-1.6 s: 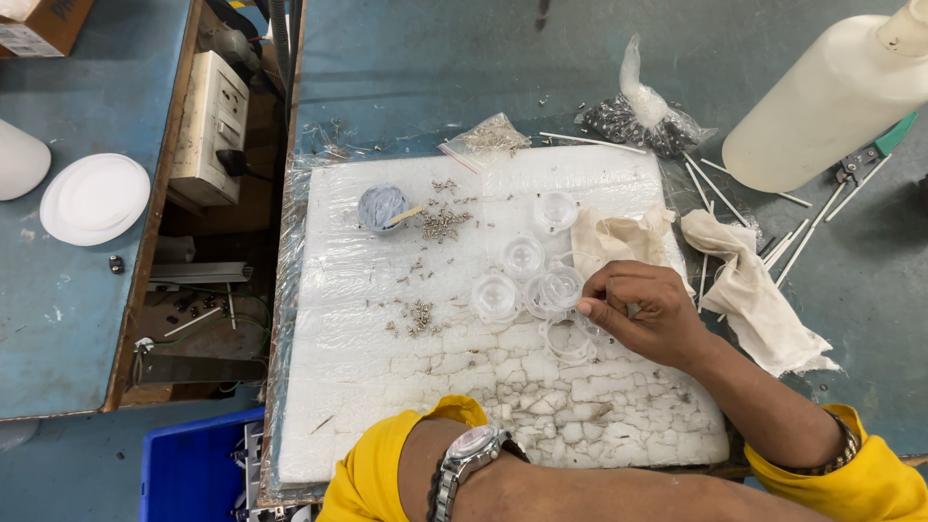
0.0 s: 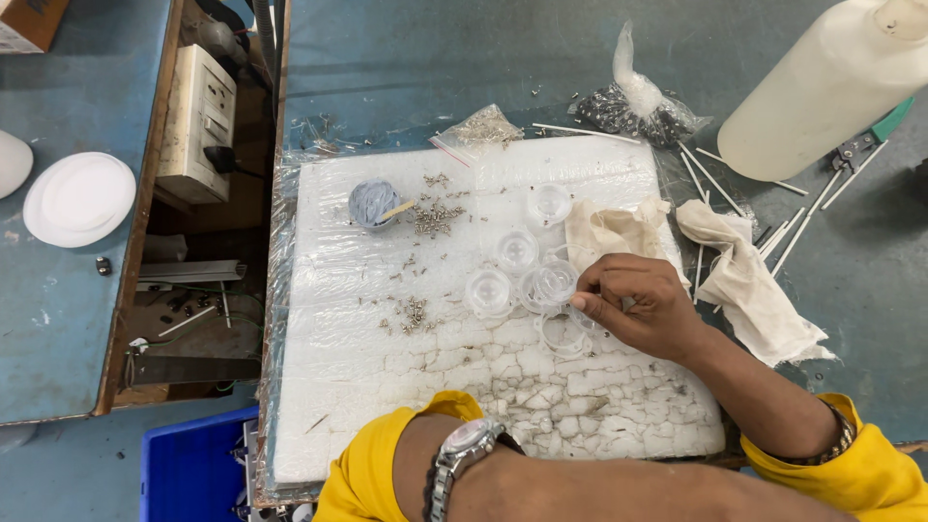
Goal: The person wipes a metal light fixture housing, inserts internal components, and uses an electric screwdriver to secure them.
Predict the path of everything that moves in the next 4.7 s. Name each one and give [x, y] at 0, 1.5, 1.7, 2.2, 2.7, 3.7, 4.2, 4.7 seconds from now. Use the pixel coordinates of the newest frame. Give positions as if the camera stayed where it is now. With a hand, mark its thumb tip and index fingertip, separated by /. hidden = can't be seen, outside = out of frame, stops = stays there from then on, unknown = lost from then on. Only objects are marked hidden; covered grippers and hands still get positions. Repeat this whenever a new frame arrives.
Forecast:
left hand: outside [673, 478]/[633, 439] [667, 466]/[642, 452] [668, 476]/[652, 478] [678, 469]/[658, 470] [719, 484]/[728, 476] [744, 425]/[705, 418] [630, 19]/[611, 8]
right hand: [576, 298]/[615, 312] [581, 290]/[626, 303] [580, 290]/[625, 301] [579, 288]/[618, 303] [579, 291]/[615, 306] [577, 299]/[610, 311] [749, 283]/[766, 307] [851, 325]/[878, 300]

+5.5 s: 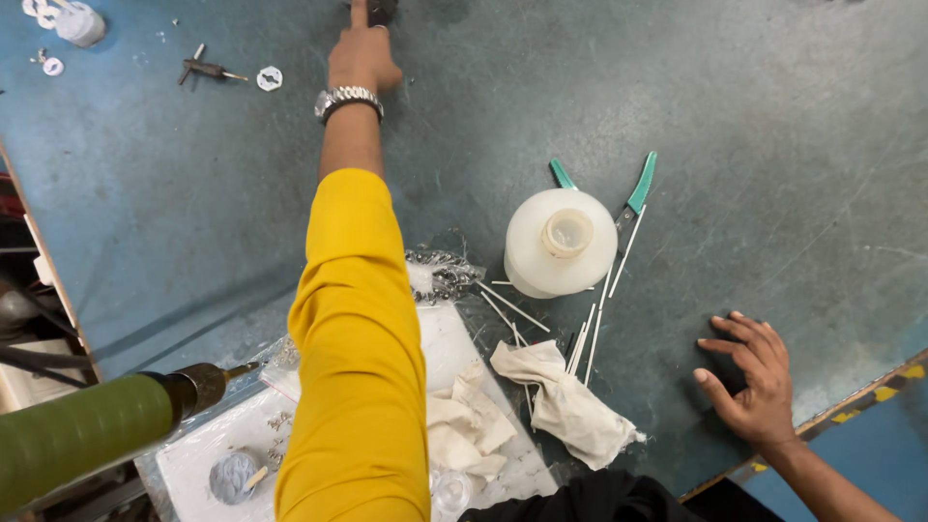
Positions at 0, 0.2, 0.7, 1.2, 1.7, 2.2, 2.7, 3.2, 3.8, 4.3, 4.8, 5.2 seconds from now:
left hand: [387, 65]/[383, 37] [406, 79]/[401, 37] [418, 66]/[405, 29] [438, 151]/[427, 109] outside outside outside outside outside/[548, 510] outside/[569, 491] [585, 517]/[564, 483] outside/[568, 486]
right hand: [698, 370]/[707, 344] [698, 366]/[709, 340] [696, 347]/[706, 327] [671, 303]/[678, 294] [691, 286]/[699, 280] [583, 390]/[579, 394] outside outside outside outside [329, 517]/[314, 518] [331, 512]/[315, 515]

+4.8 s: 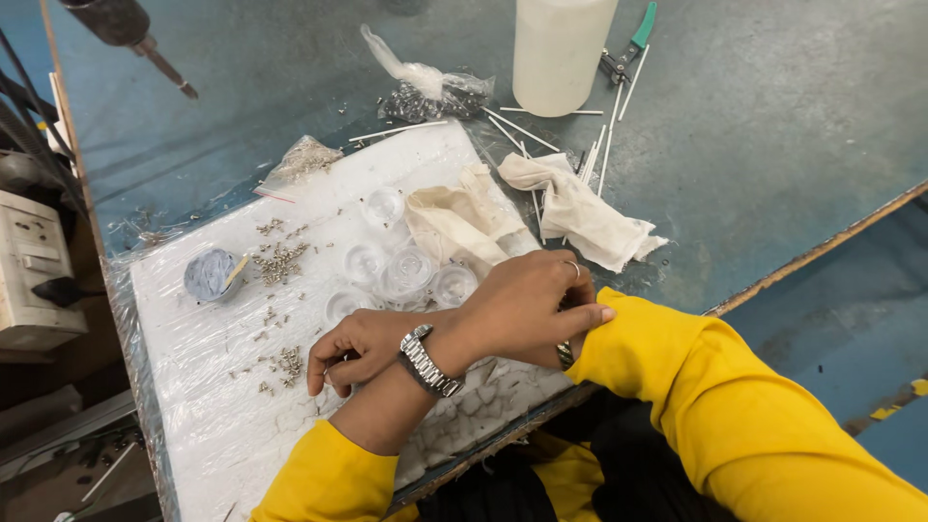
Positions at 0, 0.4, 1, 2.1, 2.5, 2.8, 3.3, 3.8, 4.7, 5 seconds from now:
left hand: [605, 318]/[580, 310] [606, 325]/[584, 308] [592, 360]/[580, 312] [599, 362]/[575, 323] [598, 359]/[600, 306] stops

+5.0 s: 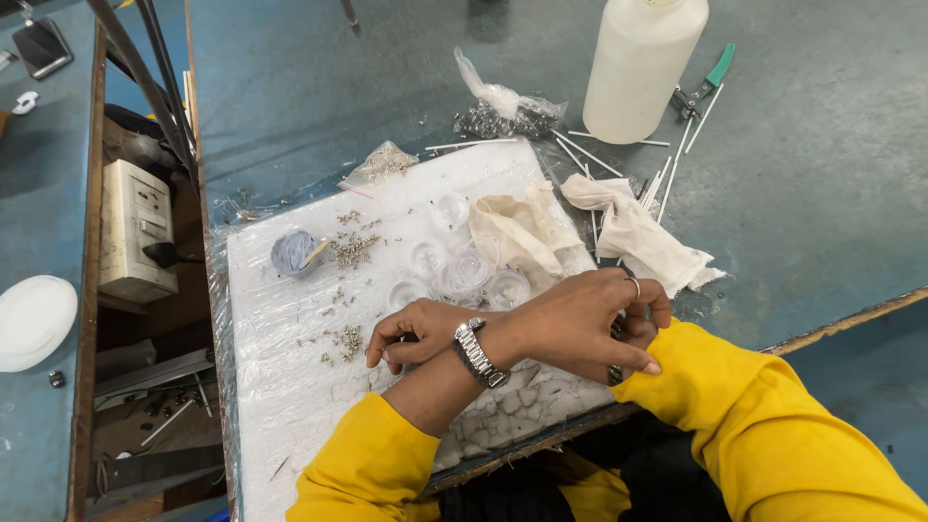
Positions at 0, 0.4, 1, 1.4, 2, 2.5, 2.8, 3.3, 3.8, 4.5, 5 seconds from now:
left hand: [647, 373]/[654, 324] [648, 374]/[652, 329] [663, 364]/[622, 332] [660, 365]/[607, 332] [662, 364]/[626, 334] [656, 367]/[619, 343] [655, 365]/[614, 340] [656, 370]/[633, 347] [659, 381]/[636, 358] stops

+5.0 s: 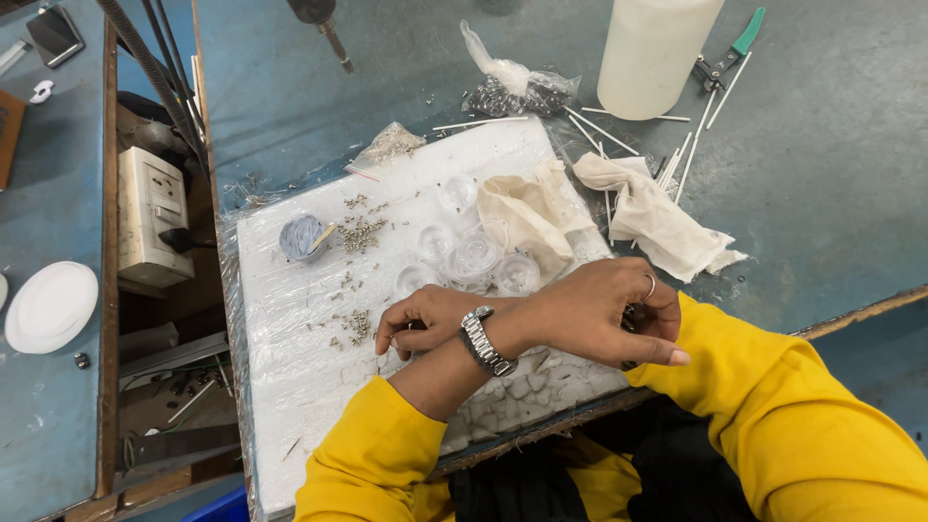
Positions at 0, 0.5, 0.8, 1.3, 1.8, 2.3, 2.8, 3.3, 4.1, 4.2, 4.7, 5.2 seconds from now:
left hand: [680, 364]/[652, 344] [681, 361]/[654, 341] [680, 359]/[655, 340] [679, 359]/[651, 341] [678, 359]/[651, 339] [678, 358]/[651, 339] [676, 359]/[651, 339] [672, 353]/[647, 335] [370, 461]/[369, 471] [308, 479]/[313, 500] [297, 423]/[239, 425] [281, 422]/[240, 422]
right hand: [398, 343]/[383, 351] [400, 344]/[384, 352] [399, 344]/[385, 352] [401, 344]/[384, 351] [398, 346]/[382, 353] [398, 347]/[382, 354] [395, 345]/[379, 352] [400, 345]/[385, 352] [403, 355]/[386, 364] [405, 355]/[390, 363] [411, 361]/[399, 362] [407, 389]/[395, 382]

